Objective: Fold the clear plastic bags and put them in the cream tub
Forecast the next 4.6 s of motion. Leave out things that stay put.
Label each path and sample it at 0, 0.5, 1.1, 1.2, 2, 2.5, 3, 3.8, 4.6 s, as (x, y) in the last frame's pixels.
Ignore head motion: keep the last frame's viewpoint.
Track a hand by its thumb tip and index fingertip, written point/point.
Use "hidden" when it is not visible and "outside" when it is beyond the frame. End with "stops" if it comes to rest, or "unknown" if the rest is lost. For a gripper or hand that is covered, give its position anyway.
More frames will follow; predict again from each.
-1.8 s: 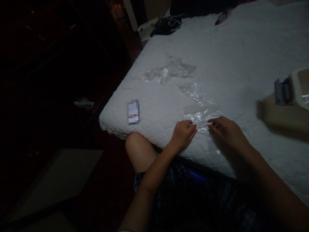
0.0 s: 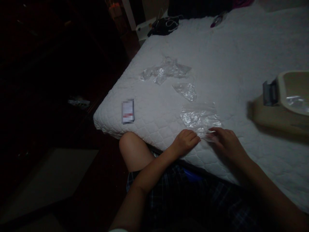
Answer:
left hand: (200, 141)/(196, 140) (199, 141)/(196, 140) (198, 141)/(198, 140) (198, 141)/(198, 140) (189, 133)/(190, 131) (199, 142)/(202, 139) (198, 142)/(201, 138) (199, 142)/(201, 139) (198, 143)/(203, 140)
right hand: (208, 137)/(207, 131) (204, 129)/(208, 131) (203, 128)/(201, 128) (205, 128)/(203, 126) (227, 136)/(224, 134) (222, 142)/(212, 139) (215, 142)/(208, 138) (207, 131)/(209, 130) (212, 130)/(208, 127)

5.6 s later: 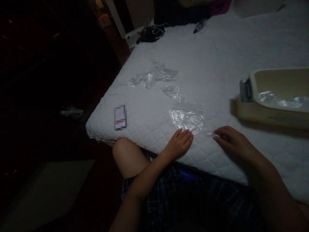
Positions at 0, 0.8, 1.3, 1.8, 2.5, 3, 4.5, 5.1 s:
left hand: (188, 142)/(193, 138) (189, 142)/(194, 136) (189, 143)/(194, 139) (189, 144)/(194, 140) (189, 143)/(195, 137) (189, 143)/(192, 135) (186, 139)/(188, 134) (166, 116)/(166, 113)
right hand: (214, 137)/(213, 135) (216, 135)/(224, 147) (218, 132)/(214, 141) (205, 135)/(201, 130) (207, 139)/(198, 135) (209, 134)/(201, 132) (210, 135)/(202, 133) (209, 119)/(208, 118)

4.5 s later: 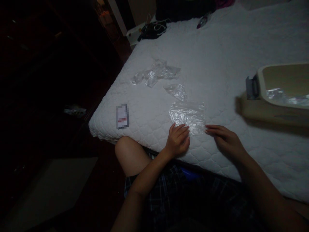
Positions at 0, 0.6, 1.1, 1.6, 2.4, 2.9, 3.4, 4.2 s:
left hand: (188, 138)/(191, 133) (168, 114)/(168, 112) (173, 110)/(172, 111) (173, 110)/(173, 110) (172, 110)/(173, 112) (174, 113)/(172, 108) (168, 109)/(166, 114) (176, 119)/(173, 117)
right hand: (213, 134)/(205, 132) (213, 118)/(212, 117) (202, 110)/(202, 110) (200, 112)/(201, 110) (203, 113)/(202, 112) (199, 115)/(200, 113) (206, 110)/(207, 113) (203, 119)/(203, 119)

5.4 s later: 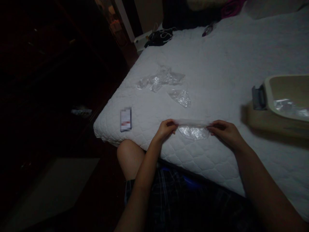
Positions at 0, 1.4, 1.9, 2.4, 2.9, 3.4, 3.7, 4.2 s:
left hand: (179, 126)/(178, 125) (177, 128)/(180, 126) (174, 130)/(178, 124) (188, 145)/(188, 133) (186, 146)/(186, 132) (186, 146)/(182, 133) (187, 148)/(184, 138) (185, 135)/(188, 132)
right hand: (207, 128)/(209, 127) (193, 142)/(191, 134) (196, 144)/(189, 140) (198, 142)/(193, 133) (193, 140)/(195, 127) (203, 139)/(201, 132) (198, 136)/(194, 132) (200, 134)/(195, 129)

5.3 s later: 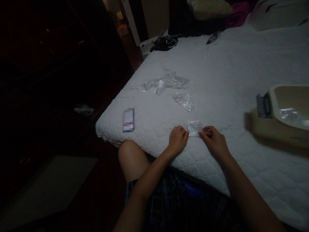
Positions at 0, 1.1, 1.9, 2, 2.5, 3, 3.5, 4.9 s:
clear plastic bag: (194, 128) (193, 128) (193, 131) (194, 131) (198, 136) (200, 140) (220, 135) outside
left hand: (189, 132)/(187, 136) (188, 133)/(186, 136) (192, 137)/(191, 132) (193, 138)/(192, 132) (196, 138)/(191, 140) (198, 138)/(193, 139) (195, 134)/(193, 138) outside
right hand: (199, 132)/(202, 131) (195, 140)/(190, 133) (198, 138)/(195, 134) (199, 136)/(198, 134) (209, 133)/(206, 130) (203, 135)/(203, 137) (226, 127)/(223, 130) outside

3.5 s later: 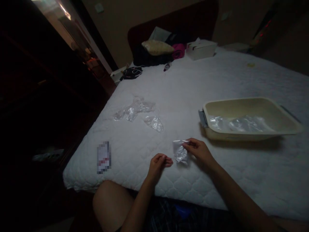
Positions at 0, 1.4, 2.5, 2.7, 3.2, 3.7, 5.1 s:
clear plastic bag: (181, 151) (276, 107) (265, 120) (267, 120) (256, 125) (255, 127) hidden
left hand: (165, 156)/(166, 158) (236, 125)/(240, 117) (249, 124)/(248, 119) (253, 122)/(251, 116) (243, 121)/(243, 115) (251, 110)/(254, 120) (155, 149)/(154, 143)
right hand: (183, 144)/(184, 146) (285, 98)/(282, 96) (276, 110)/(271, 107) (277, 109)/(271, 103) (261, 116)/(258, 111) (255, 122)/(248, 123) (163, 147)/(161, 140)

